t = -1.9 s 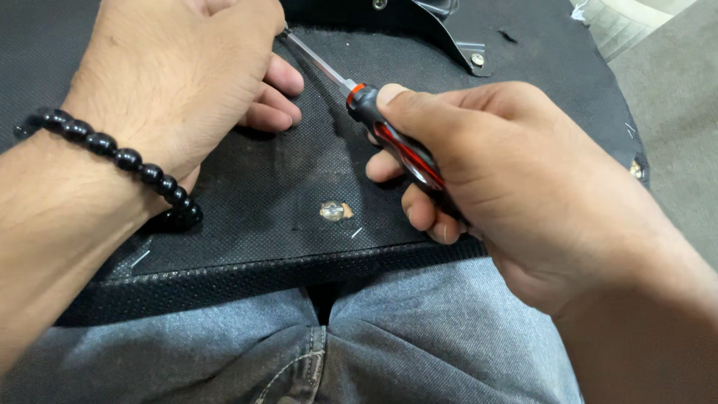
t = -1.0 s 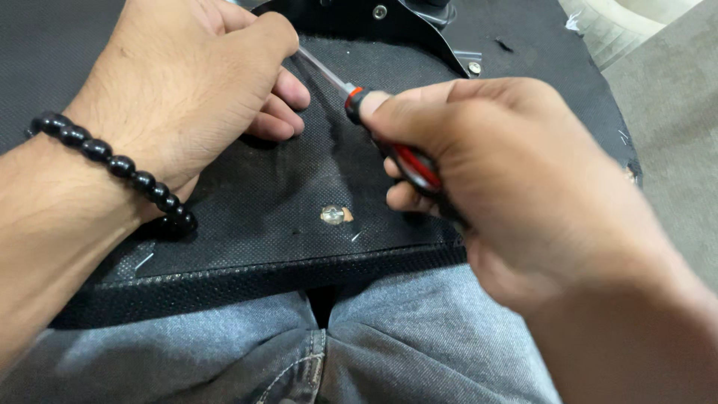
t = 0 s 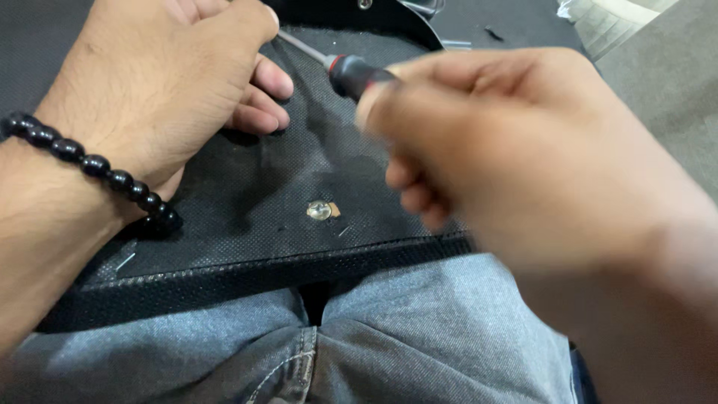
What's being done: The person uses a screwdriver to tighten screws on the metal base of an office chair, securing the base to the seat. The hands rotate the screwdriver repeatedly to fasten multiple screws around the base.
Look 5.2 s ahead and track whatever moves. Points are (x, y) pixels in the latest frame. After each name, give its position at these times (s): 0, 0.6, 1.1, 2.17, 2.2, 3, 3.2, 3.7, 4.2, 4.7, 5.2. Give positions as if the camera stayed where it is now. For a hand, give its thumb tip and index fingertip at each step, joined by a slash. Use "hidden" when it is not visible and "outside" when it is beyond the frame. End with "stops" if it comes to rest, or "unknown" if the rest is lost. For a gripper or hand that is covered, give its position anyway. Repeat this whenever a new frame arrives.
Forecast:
red and black screwdriver: (365, 81) (377, 94) (395, 92) (382, 100) (380, 98) (351, 91) (357, 82) (389, 91) (377, 104) (387, 93) (404, 82)
right hand: (401, 111)/(385, 121) (420, 78)/(381, 100) (389, 116)/(384, 74) (371, 128)/(374, 100) (368, 127)/(371, 99) (361, 111)/(367, 125) (355, 100)/(366, 104) (441, 74)/(362, 98) (411, 88)/(365, 139) (386, 130)/(378, 98) (484, 57)/(437, 109)

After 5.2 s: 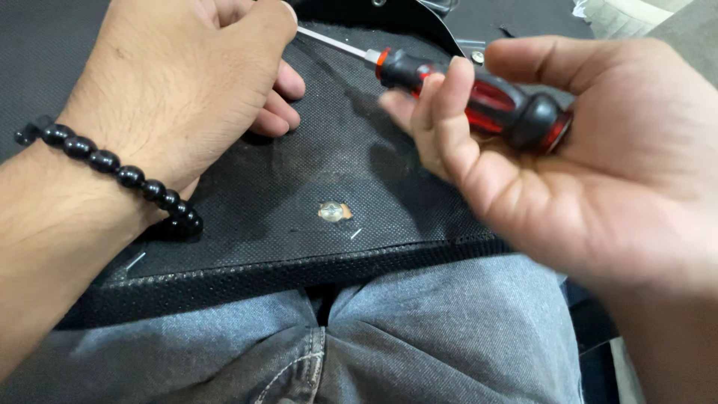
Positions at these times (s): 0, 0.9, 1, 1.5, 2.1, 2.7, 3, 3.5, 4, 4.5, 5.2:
red and black screwdriver: (421, 77) (395, 92) (402, 96) (399, 108) (421, 85) (408, 79) (416, 86) (375, 112) (384, 109) (365, 118) (394, 114)
left hand: (279, 9)/(288, 46) (281, 16)/(289, 64) (281, 15)/(288, 68) (277, 13)/(289, 56) (276, 10)/(289, 56) outside/(276, 48) outside/(276, 56) (263, 13)/(282, 58) (263, 14)/(282, 67) outside/(275, 50) outside/(282, 47)
right hand: (504, 53)/(453, 106) (416, 113)/(403, 94) (414, 131)/(408, 94) (428, 92)/(424, 150) (495, 36)/(447, 99) (429, 107)/(425, 104) (416, 120)/(417, 78) (393, 116)/(392, 151) (395, 132)/(388, 119) (364, 135)/(363, 162) (439, 45)/(417, 105)

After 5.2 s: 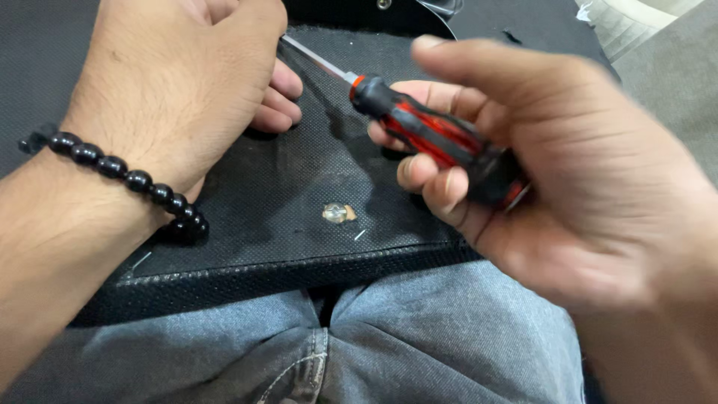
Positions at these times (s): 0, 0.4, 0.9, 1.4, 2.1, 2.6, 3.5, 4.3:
red and black screwdriver: (393, 112) (407, 99) (397, 101) (379, 109) (379, 112) (365, 117) (358, 120) (370, 124)
left hand: outside/(281, 44) outside/(280, 36) (270, 14)/(288, 57) (275, 12)/(290, 55) (271, 10)/(283, 56) outside/(273, 51) (265, 13)/(281, 61) outside/(281, 45)
right hand: (437, 44)/(416, 103) (475, 73)/(421, 112) (412, 136)/(403, 88) (410, 100)/(400, 129) (411, 100)/(402, 128) (383, 120)/(377, 130) (360, 144)/(360, 139) (392, 108)/(374, 155)

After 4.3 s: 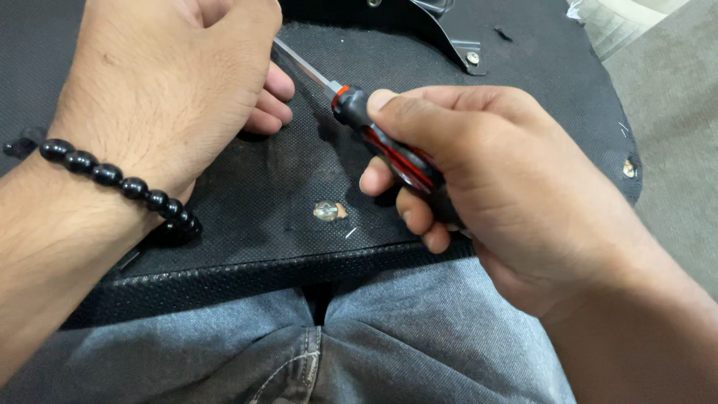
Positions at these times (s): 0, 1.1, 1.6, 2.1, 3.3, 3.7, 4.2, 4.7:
red and black screwdriver: (365, 121) (333, 117) (368, 108) (355, 115) (381, 130) (374, 125) (384, 112) (396, 91)
small dark screw: hidden hidden hidden hidden (291, 38) (285, 32) (279, 26) (282, 31)
left hand: outside/(275, 41) outside/(275, 51) (255, 1)/(269, 64) (260, 21)/(281, 67) (273, 37)/(277, 45) (279, 37)/(283, 43) (247, 23)/(276, 62) outside/(273, 33)
right hand: (386, 105)/(368, 152) (346, 121)/(339, 162) (361, 133)/(374, 108) (393, 65)/(363, 83) (420, 114)/(376, 112) (423, 109)/(373, 105) (417, 88)/(377, 93) (415, 67)/(420, 134)

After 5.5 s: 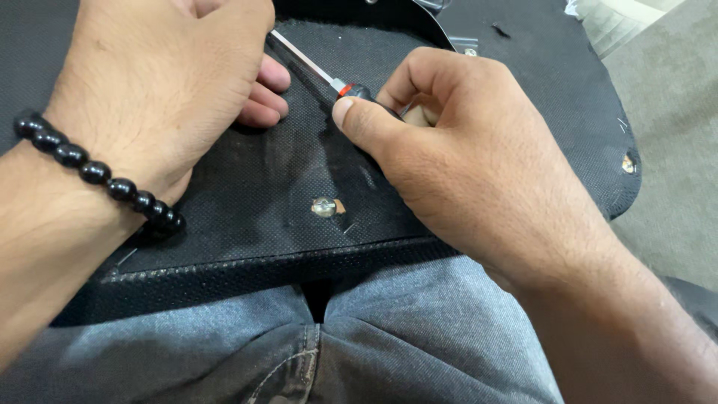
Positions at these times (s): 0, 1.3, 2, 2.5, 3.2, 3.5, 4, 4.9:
red and black screwdriver: (359, 97) (339, 97) (370, 97) (354, 91) (342, 96) (338, 85) (323, 94) (355, 102)
left hand: (257, 2)/(271, 49) (268, 0)/(274, 44) outside/(281, 53) outside/(272, 36) outside/(269, 39) outside/(267, 40) outside/(267, 38) (253, 12)/(267, 34)
right hand: (349, 106)/(379, 145) (347, 102)/(376, 169) (368, 81)/(385, 150) (339, 103)/(361, 135) (330, 122)/(372, 139) (324, 85)/(359, 140) (312, 110)/(355, 163) (375, 119)/(389, 161)

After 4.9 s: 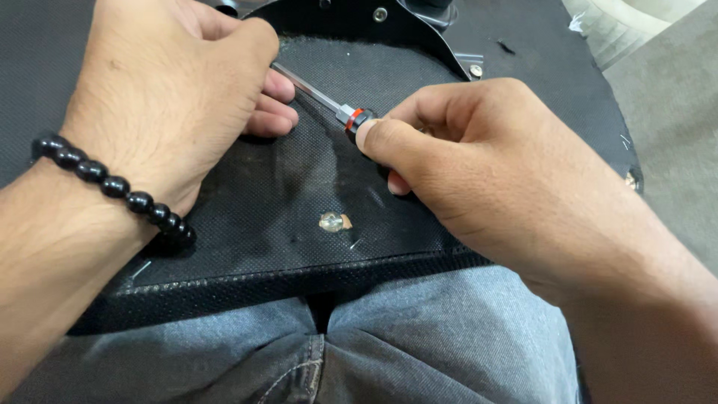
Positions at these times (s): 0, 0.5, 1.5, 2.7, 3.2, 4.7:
red and black screwdriver: (361, 123) (362, 115) (344, 114) (350, 117) (360, 137) (345, 125)
left hand: (264, 37)/(276, 56) (266, 44)/(275, 59) (263, 4)/(272, 62) (274, 26)/(277, 65) (283, 20)/(281, 60) (267, 46)/(280, 81)
right hand: (380, 141)/(394, 180) (376, 134)/(390, 176) (343, 117)/(370, 176) (337, 106)/(362, 179) (360, 181)/(363, 117) (357, 121)/(360, 159)

